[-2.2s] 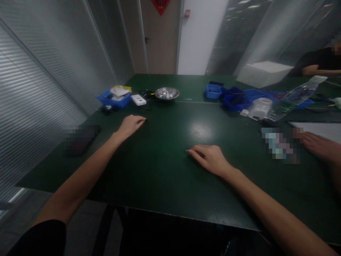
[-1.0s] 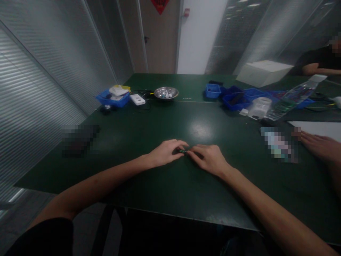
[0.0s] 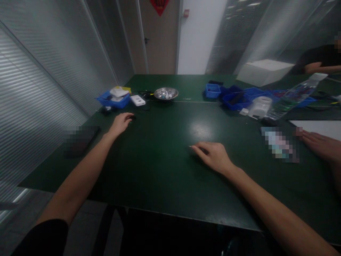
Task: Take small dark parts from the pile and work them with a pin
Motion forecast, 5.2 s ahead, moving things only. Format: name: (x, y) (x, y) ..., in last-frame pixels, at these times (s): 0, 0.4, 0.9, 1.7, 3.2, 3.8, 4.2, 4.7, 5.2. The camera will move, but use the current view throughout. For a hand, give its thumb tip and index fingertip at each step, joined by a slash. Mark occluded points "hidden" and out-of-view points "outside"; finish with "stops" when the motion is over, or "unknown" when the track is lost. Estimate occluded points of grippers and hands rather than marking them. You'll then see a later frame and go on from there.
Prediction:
thin metal pin: (191, 146) (190, 147) (190, 148) (190, 148) (190, 148) (190, 149) (189, 151) (184, 149) (188, 149)
small dark round part: (133, 117) (126, 117) (126, 117) (126, 117) (126, 117) (146, 120) (184, 151) (181, 151) (175, 140)
left hand: (132, 121)/(135, 116) (125, 120)/(121, 120) (122, 115)/(122, 114) (122, 112)/(121, 110) (124, 116)/(124, 115) (144, 124)/(148, 120) (183, 154)/(189, 142) (184, 156)/(191, 146) (173, 141)/(176, 139)
right hand: (194, 148)/(193, 150) (194, 149)/(193, 151) (194, 149)/(193, 151) (193, 149)/(193, 152) (193, 149)/(194, 152) (193, 150)/(194, 153) (193, 152)/(194, 154) (188, 153)/(187, 155) (192, 151)/(192, 153)

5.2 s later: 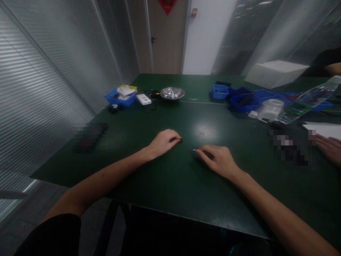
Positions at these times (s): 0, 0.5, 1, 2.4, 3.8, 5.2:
small dark round part: (181, 140) (126, 114) (122, 114) (185, 153) (134, 116) (134, 116)
left hand: (179, 141)/(182, 140) (124, 116)/(127, 113) (124, 115)/(123, 113) (190, 158)/(191, 155) (124, 114)/(125, 106) (135, 116)/(134, 114)

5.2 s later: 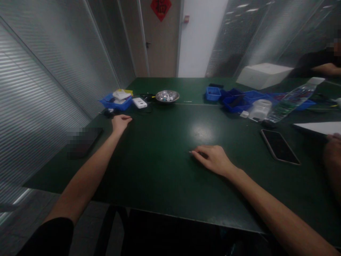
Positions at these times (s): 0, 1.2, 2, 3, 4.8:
small dark round part: (130, 119) (138, 119) (184, 151) (158, 132) (131, 118)
left hand: (131, 119)/(130, 118) (139, 122)/(142, 120) (184, 155)/(187, 152) (155, 133)/(159, 131) unknown

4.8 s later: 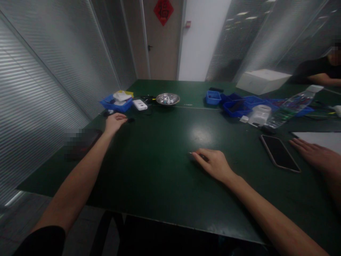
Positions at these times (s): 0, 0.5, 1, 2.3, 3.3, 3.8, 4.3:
small dark round part: (131, 120) (131, 120) (131, 120) (184, 156) (141, 125) (131, 123) (131, 123)

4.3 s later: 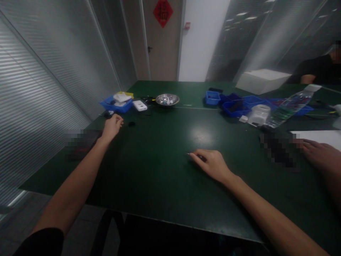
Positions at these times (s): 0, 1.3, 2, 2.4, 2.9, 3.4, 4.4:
small dark round part: (132, 124) (133, 124) (135, 124) (136, 124) (150, 133) (170, 145) (183, 157)
left hand: (123, 121)/(123, 120) (132, 121)/(132, 122) (138, 128)/(135, 123) (136, 127)/(134, 120) (136, 128)/(135, 121) (166, 145)/(171, 144) (182, 161)/(186, 158)

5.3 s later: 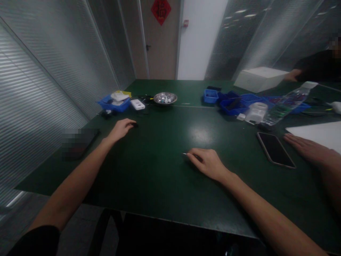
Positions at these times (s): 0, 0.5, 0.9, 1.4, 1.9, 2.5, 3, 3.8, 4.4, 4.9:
small dark round part: (135, 125) (129, 124) (129, 124) (129, 124) (129, 124) (129, 124) (129, 124) (129, 124) hidden hidden
left hand: (134, 126)/(138, 124) (123, 125)/(122, 125) (125, 122)/(126, 121) (125, 123)/(127, 120) (126, 121)/(128, 119) (128, 121)/(128, 120) (129, 120)/(129, 119) (131, 121)/(131, 121) stops

